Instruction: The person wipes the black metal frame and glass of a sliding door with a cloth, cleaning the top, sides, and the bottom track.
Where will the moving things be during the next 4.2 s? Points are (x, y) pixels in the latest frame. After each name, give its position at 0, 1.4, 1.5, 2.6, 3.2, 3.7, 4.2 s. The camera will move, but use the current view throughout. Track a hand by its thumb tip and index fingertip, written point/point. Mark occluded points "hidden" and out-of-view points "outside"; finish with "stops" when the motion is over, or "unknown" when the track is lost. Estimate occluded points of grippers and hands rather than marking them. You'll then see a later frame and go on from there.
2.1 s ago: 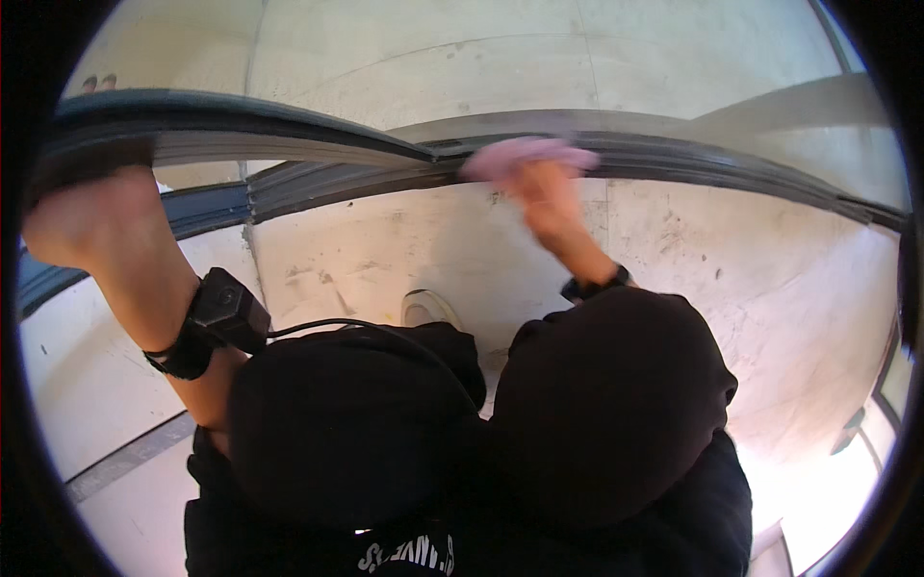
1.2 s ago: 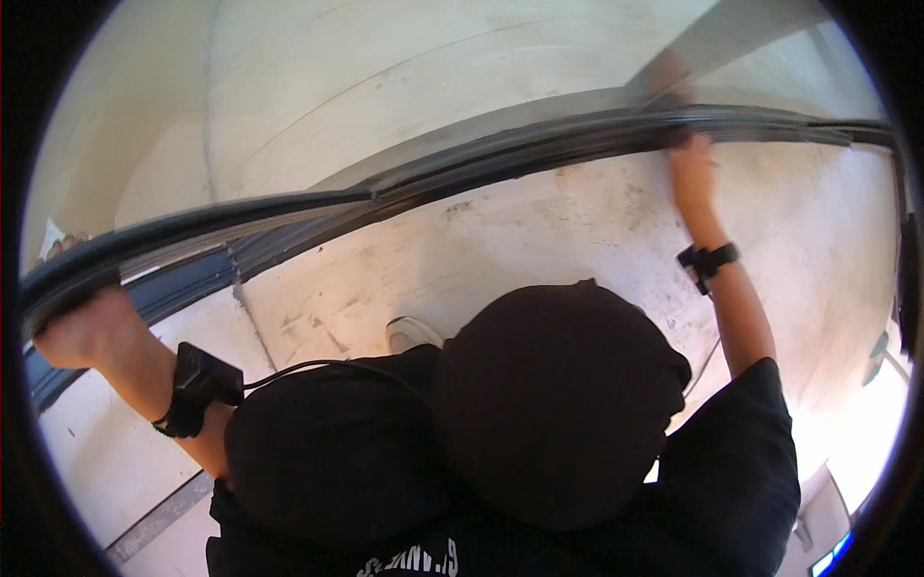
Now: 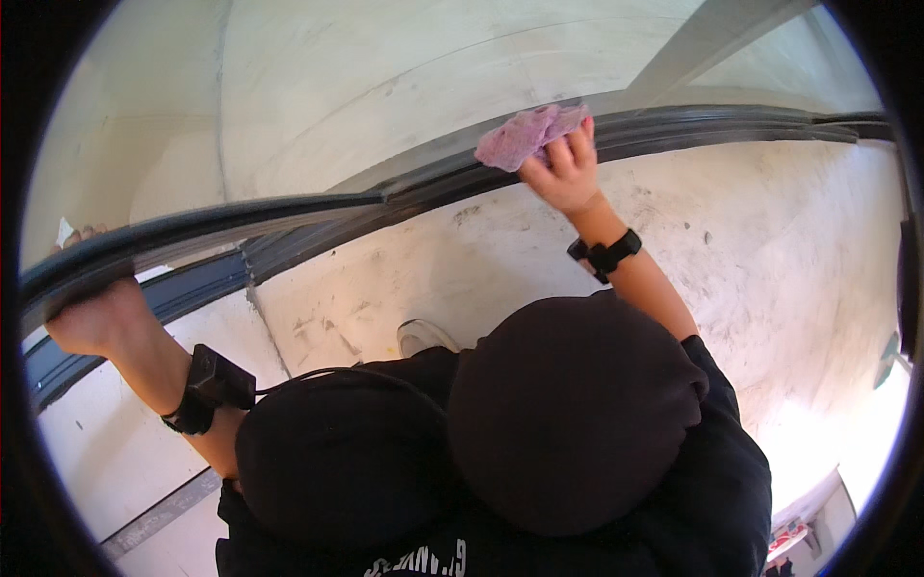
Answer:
purple cleaning cloth: (528, 136) (487, 225) (442, 216) (724, 140) (695, 135) (733, 117) hidden
black-framed sliding glass door with torn film: (433, 79) (427, 56) (393, 56) (342, 8) outside outside hidden
left hand: (45, 283)/(61, 259) (50, 266)/(61, 233) (51, 266)/(62, 235) (81, 298)/(82, 297) (123, 201)/(69, 199) (128, 255)/(89, 239) (108, 332)/(54, 350)
right hand: (517, 149)/(505, 145) (494, 235)/(472, 210) (444, 225)/(420, 205) (722, 155)/(715, 137) (699, 138)/(687, 117) (749, 105)/(741, 103) unknown

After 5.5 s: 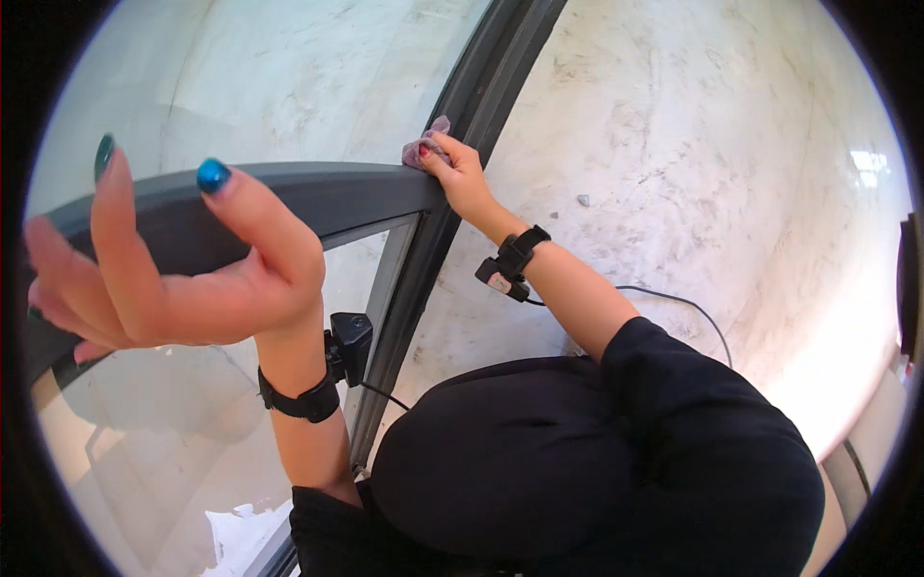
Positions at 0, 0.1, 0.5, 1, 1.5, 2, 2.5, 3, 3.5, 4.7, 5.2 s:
purple cleaning cloth: (427, 146) (429, 145) (522, 29) (501, 106) (476, 65) (478, 209) (508, 65) (461, 187) (446, 193) (448, 254) (475, 248)
left hand: (218, 169)/(117, 164) (216, 137)/(129, 142) (231, 140)/(184, 112) (224, 92)/(243, 57) (326, 109)/(289, 83) (500, 281)/(519, 236) (322, 384)/(350, 352) (312, 394)/(334, 370) (312, 416)/(331, 394) (322, 414)/(331, 397) (335, 424)/(340, 413)
right hand: (421, 155)/(429, 162) (424, 154)/(428, 162) (522, 22)/(523, 28) (470, 146)/(469, 147) outside/(489, 8) (463, 255)/(462, 203) (511, 97)/(511, 83) (446, 207)/(444, 201) (453, 209)/(442, 201) (470, 253)/(448, 242) (464, 251)/(456, 249)

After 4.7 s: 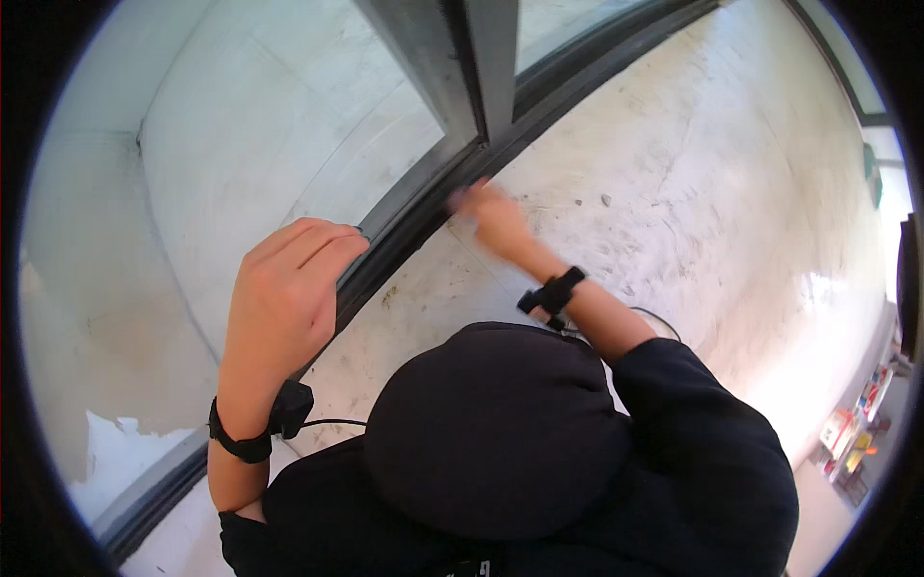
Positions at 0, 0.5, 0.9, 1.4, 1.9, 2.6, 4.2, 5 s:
purple cleaning cloth: (465, 206) (491, 211) (475, 111) hidden (627, 105) hidden hidden hidden
left hand: (323, 271)/(353, 248) (347, 278)/(370, 259) (335, 536)/(363, 554) outside (364, 387)/(400, 393) unknown
right hand: (486, 214)/(470, 195) (480, 210)/(473, 206) (477, 83)/(442, 93) unknown

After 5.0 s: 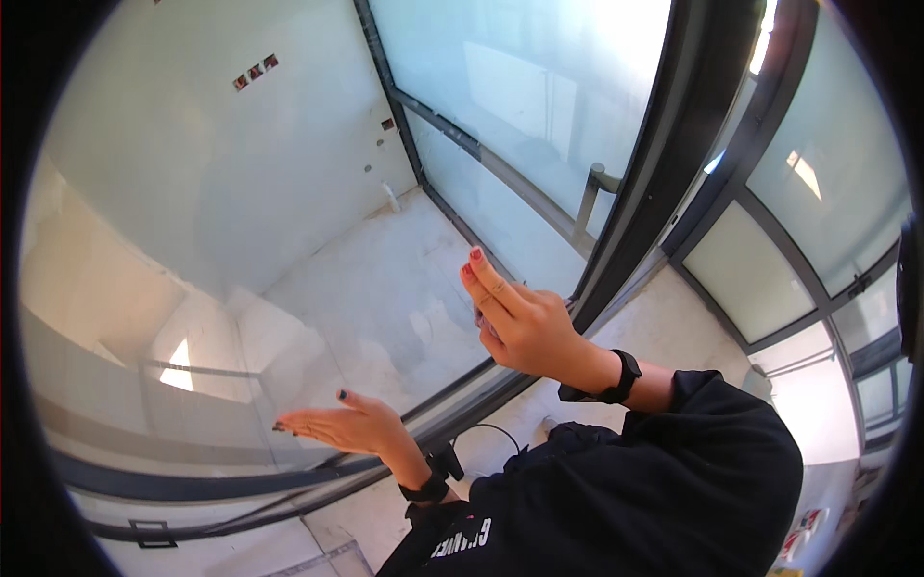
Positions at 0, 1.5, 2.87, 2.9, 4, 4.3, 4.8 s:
purple cleaning cloth: (481, 312) (549, 394) (694, 383) (693, 386) (526, 376) (513, 390) (455, 422)
black-framed sliding glass door: (346, 231) (196, 433) (217, 504) (218, 501) (372, 468) stops
left hand: (333, 390)/(278, 417) (325, 356)/(327, 329) (248, 436)/(216, 418) (247, 435)/(215, 417) (463, 441)/(459, 427) (480, 419)/(478, 411) (455, 419)/(438, 418)
right hand: (490, 315)/(465, 275) (550, 405)/(517, 369) (689, 379)/(688, 354) (689, 381)/(689, 356) (537, 380)/(525, 377) (522, 389)/(514, 388) (482, 406)/(470, 395)

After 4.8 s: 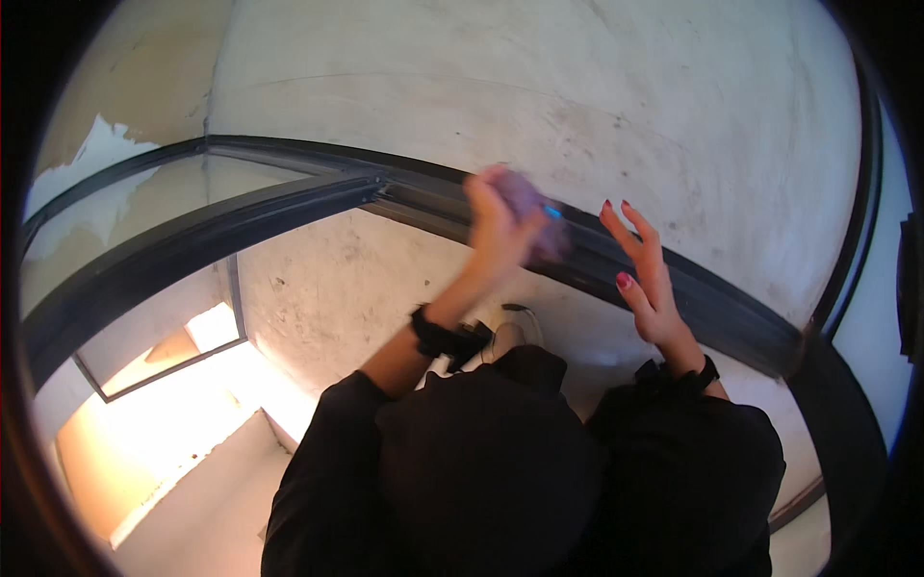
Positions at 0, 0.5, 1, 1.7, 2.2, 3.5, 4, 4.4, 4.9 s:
purple cleaning cloth: (525, 212) (394, 170) (659, 256) (723, 297) (792, 343) (646, 257) (434, 166) (390, 199) (430, 199)
left hand: (534, 207)/(499, 164) (416, 184)/(414, 167) (661, 293)/(674, 283) (562, 236)/(576, 230) (528, 218)/(540, 216) (627, 261)/(641, 242) (418, 177)/(420, 159) (379, 206)/(381, 194) (645, 299)/(643, 293)
right hand: (621, 274)/(628, 210) (720, 294)/(717, 278) (713, 301)/(713, 273) (731, 321)/(732, 301) (784, 353)/(788, 345) (670, 222)/(679, 210) (752, 277)/(755, 259) (699, 263)/(694, 258) (697, 268)/(692, 263)

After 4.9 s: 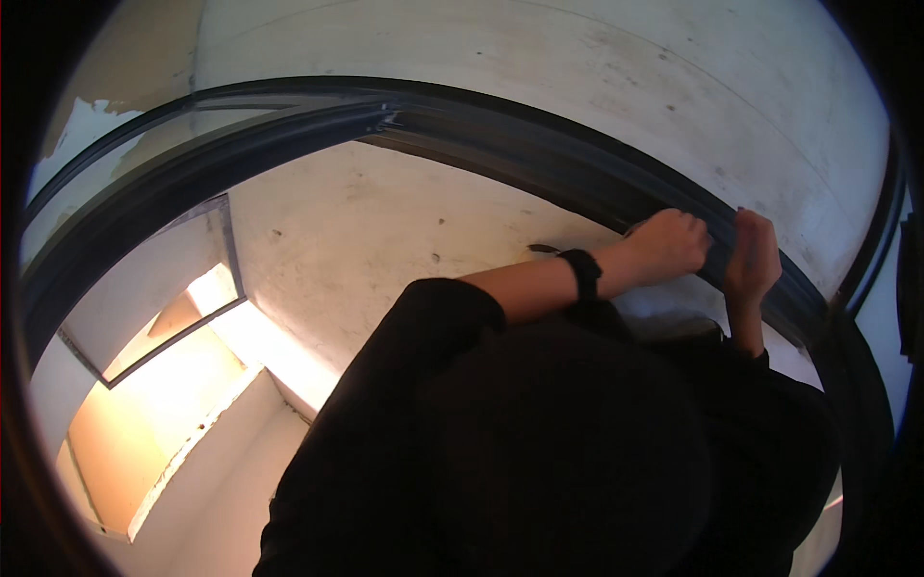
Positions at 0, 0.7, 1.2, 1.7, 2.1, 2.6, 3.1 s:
purple cleaning cloth: (453, 124) (530, 129) (700, 223) (804, 316) (812, 329) (792, 304) (806, 323)
left hand: (689, 250)/(687, 243) (513, 152)/(526, 133) (652, 231)/(677, 225) (599, 151)/(623, 138) (603, 187)/(629, 186) (587, 186)/(616, 184) (577, 173)/(603, 171)
right hand: (749, 224)/(744, 217) (764, 237)/(759, 231) (680, 238)/(702, 203) (813, 332)/(822, 322) (792, 332)/(798, 328) (789, 320)/(801, 307) (788, 354)/(800, 329)

